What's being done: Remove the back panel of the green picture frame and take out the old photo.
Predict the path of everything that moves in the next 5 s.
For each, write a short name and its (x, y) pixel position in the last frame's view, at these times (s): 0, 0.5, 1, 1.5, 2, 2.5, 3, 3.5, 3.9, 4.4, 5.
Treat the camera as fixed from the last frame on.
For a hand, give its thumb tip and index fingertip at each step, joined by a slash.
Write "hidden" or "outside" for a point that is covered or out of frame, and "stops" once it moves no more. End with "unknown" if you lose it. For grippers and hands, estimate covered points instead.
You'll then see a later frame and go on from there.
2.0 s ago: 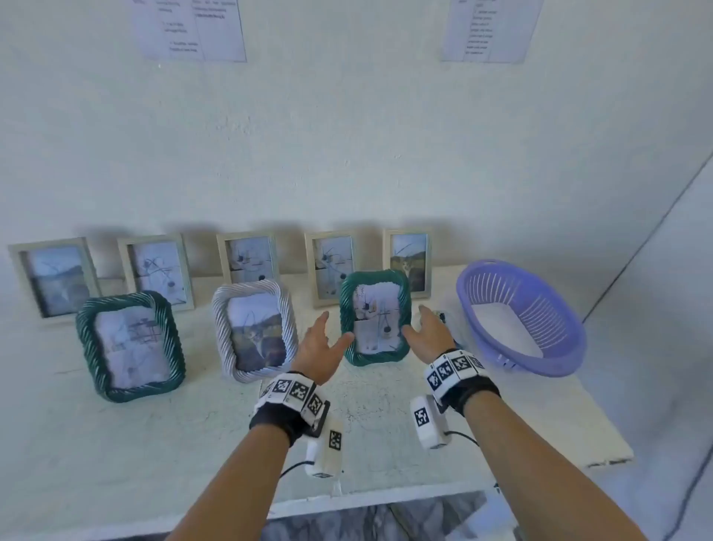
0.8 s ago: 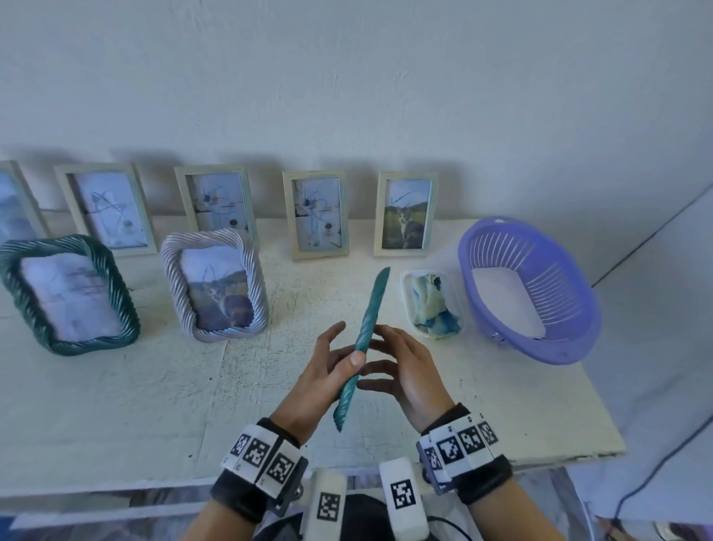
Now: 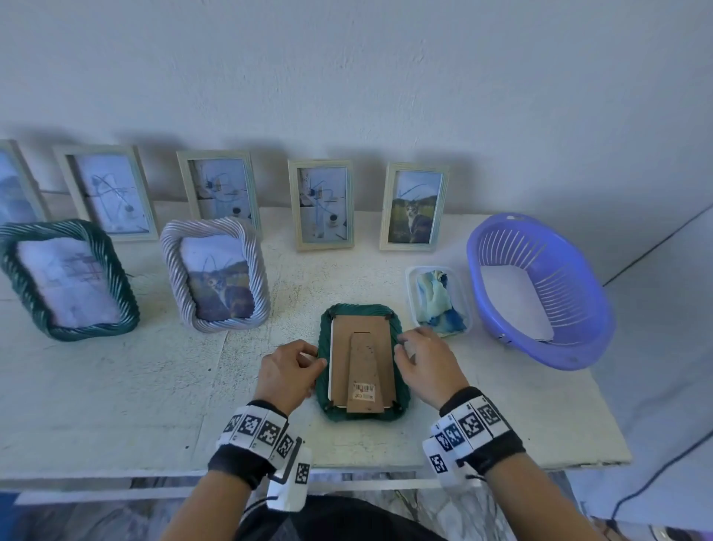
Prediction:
brown cardboard back panel: (362, 364) (364, 362) (365, 362) (364, 363) (364, 362) (366, 366) (367, 368) (365, 368) (363, 367) (361, 362) (450, 391)
left hand: (323, 361)/(320, 359) (322, 361)/(317, 358) (326, 352)/(319, 348) (339, 312)/(324, 318) (355, 350)/(323, 320) (364, 377)/(327, 334) (363, 377)/(328, 329) (344, 394)/(322, 329) (332, 398)/(332, 351) stops
right hand: (396, 345)/(395, 339) (398, 338)/(392, 321) (370, 359)/(377, 328) (370, 360)/(376, 329) (384, 352)/(386, 338) (416, 404)/(393, 408) (401, 404)/(377, 376) (381, 374)/(370, 379) (353, 390)/(373, 377) (351, 376)/(360, 348) (462, 397)/(444, 375)

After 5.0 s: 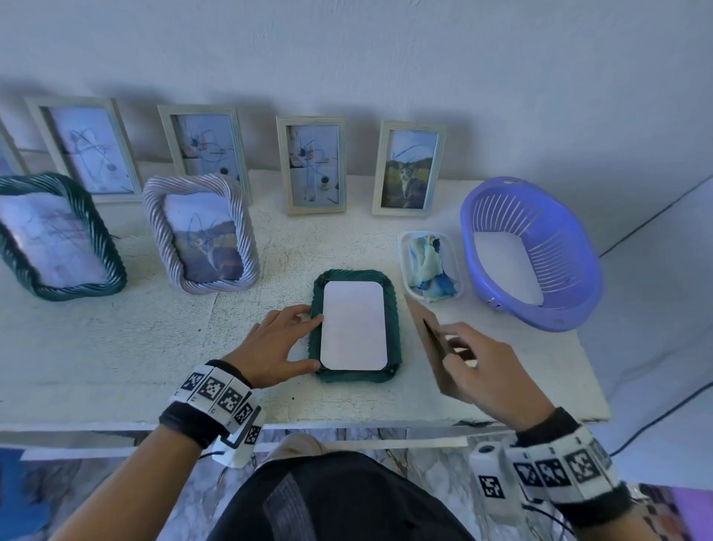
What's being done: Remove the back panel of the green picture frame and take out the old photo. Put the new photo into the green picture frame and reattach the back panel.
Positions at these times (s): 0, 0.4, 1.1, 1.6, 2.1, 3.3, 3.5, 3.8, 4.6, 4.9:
brown cardboard back panel: (435, 348) (430, 336) (442, 324) stops
old photo print: (353, 326) (353, 326) (353, 324) (354, 307) (394, 300) (504, 348) (506, 325) (505, 331) stops
left hand: (319, 362)/(322, 314) (323, 364)/(322, 315) (323, 364)/(324, 314) (321, 362)/(322, 313) (321, 362)/(323, 315) (489, 283)/(492, 275) (490, 274)/(494, 265) (479, 289)/(483, 279) (477, 282)/(473, 267) (478, 281)/(473, 267)
right hand: (448, 356)/(430, 335) (423, 355)/(423, 328) (343, 368)/(351, 344) (359, 336)/(350, 308) (406, 328)/(386, 305) (530, 393)/(511, 365) (533, 362)/(513, 337) (535, 351)/(520, 331) (499, 267)/(497, 240) (489, 273)/(489, 235)

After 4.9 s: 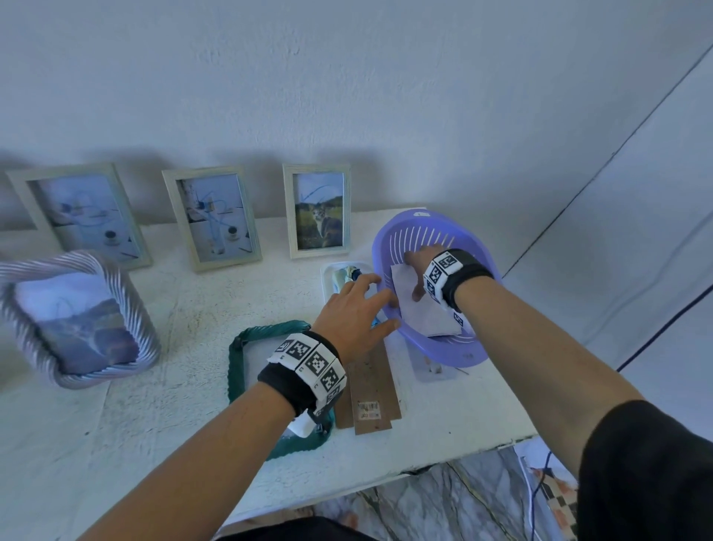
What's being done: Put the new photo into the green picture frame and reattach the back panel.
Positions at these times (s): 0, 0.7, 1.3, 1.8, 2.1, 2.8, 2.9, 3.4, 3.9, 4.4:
brown cardboard back panel: (369, 387) (369, 387) (369, 387) (369, 387) (369, 387) (369, 387) (369, 387) (343, 392) (357, 390) (272, 399)
new photo print: (424, 301) (416, 227) (254, 354) (243, 398) (241, 405) (230, 420) (227, 421) (190, 453) stops
left hand: (397, 321)/(392, 305) (356, 271)/(353, 249) (248, 349)/(245, 345) (253, 387)/(234, 387) (254, 393)/(233, 378) (251, 388)/(241, 373) (250, 390)/(241, 375) (246, 394)/(238, 380) stops
right hand: (414, 302)/(409, 263) (431, 182)/(415, 176) (313, 332)/(314, 316) (303, 367)/(312, 360) (303, 370)/(311, 363) (306, 373)/(304, 355) (306, 374)/(303, 357) (319, 366)/(321, 348) (353, 390)/(385, 377) (269, 392)/(304, 372)

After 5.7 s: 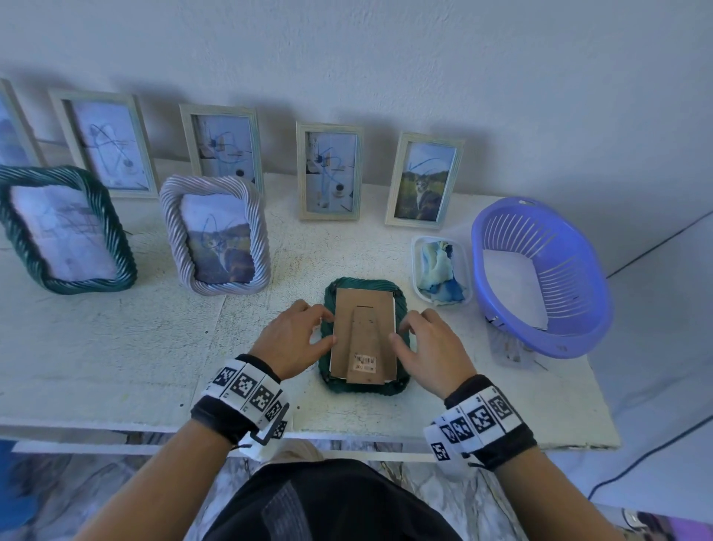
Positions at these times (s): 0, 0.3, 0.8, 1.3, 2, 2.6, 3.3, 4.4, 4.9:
left hand: (336, 336)/(331, 319) (369, 363)/(369, 336) (364, 367)/(370, 335) (364, 368)/(369, 338) (364, 369)/(370, 339) (364, 368)/(369, 338) (364, 367)/(371, 338) (331, 380)/(328, 365) (320, 377)/(331, 367)
right hand: (390, 332)/(402, 333) (397, 377)/(406, 376) (399, 376)/(406, 378) (399, 377)/(405, 378) (397, 373)/(411, 382) (398, 379)/(404, 379) (399, 379)/(400, 385) (364, 394)/(368, 356) (365, 394)/(367, 356)

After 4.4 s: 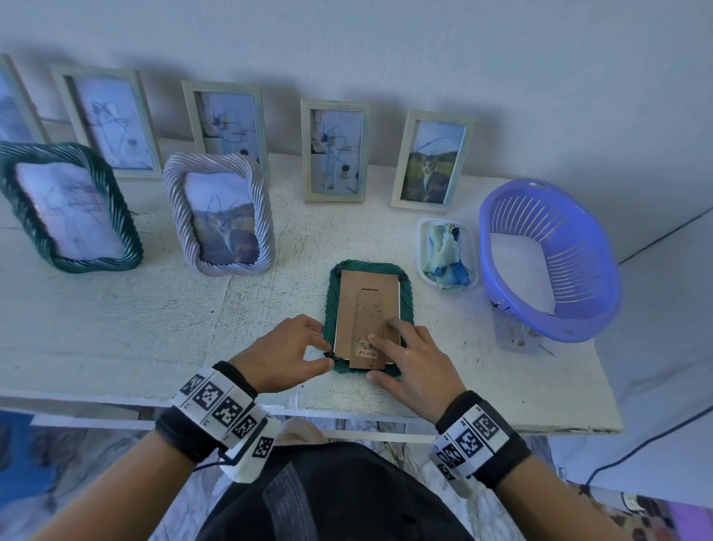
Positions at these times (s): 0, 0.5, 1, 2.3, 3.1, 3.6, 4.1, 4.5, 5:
left hand: (334, 360)/(332, 345) (324, 357)/(335, 348) (323, 359)/(336, 354) (370, 325)/(380, 306) (363, 328)/(379, 308) (361, 327)/(381, 306) (337, 276)/(336, 272) (342, 289)/(336, 267) (338, 282)/(339, 273)
right hand: (368, 374)/(372, 338) (369, 374)/(371, 338) (370, 373)/(371, 336) (406, 298)/(398, 278) (403, 276)/(399, 273) (401, 272)/(400, 275) (378, 308)/(384, 281) stops

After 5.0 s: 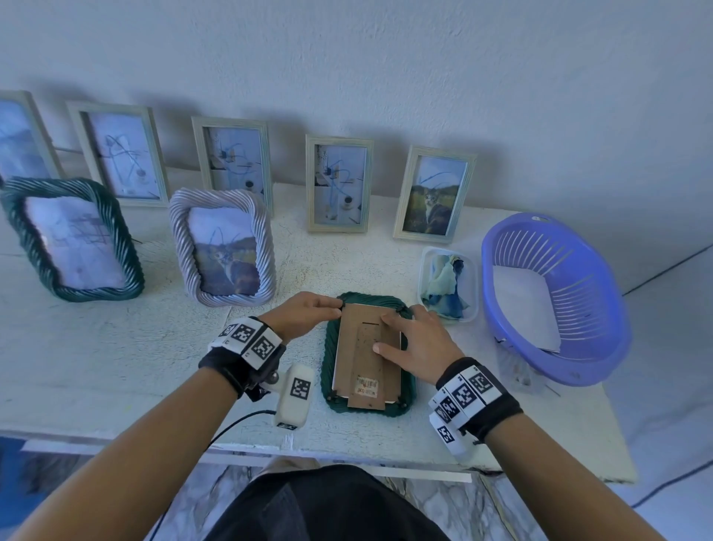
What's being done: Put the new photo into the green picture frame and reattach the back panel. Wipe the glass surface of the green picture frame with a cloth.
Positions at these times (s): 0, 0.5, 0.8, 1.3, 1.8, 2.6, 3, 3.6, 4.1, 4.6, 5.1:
green rope-edged picture frame: (369, 354) (369, 354) (355, 336) (376, 345) (368, 348) stops
brown cardboard back panel: (368, 355) (368, 355) (357, 338) hidden hidden hidden hidden hidden hidden hidden hidden
new photo print: hidden hidden hidden (375, 342) (367, 345) (359, 349) (362, 350) (360, 344) stops
blue and pale green cloth: (446, 286) (446, 286) (446, 286) (446, 286) (444, 267) (360, 304) (353, 307) (347, 339) (364, 351) (371, 360) (372, 368)
left hand: (338, 315)/(340, 305) (332, 327)/(330, 307) (333, 303)/(328, 280) (343, 341)/(348, 310) (332, 357)/(338, 322) (340, 366)/(338, 306) stops
right hand: (376, 344)/(383, 315) (377, 343)/(384, 317) (357, 336)/(360, 315) (412, 336)/(407, 335) (430, 267)/(449, 257) (376, 334)/(365, 322) (383, 347)/(367, 332) (376, 369)/(354, 356) (382, 349)/(366, 349) (387, 361)/(376, 362) (391, 382)/(376, 382)

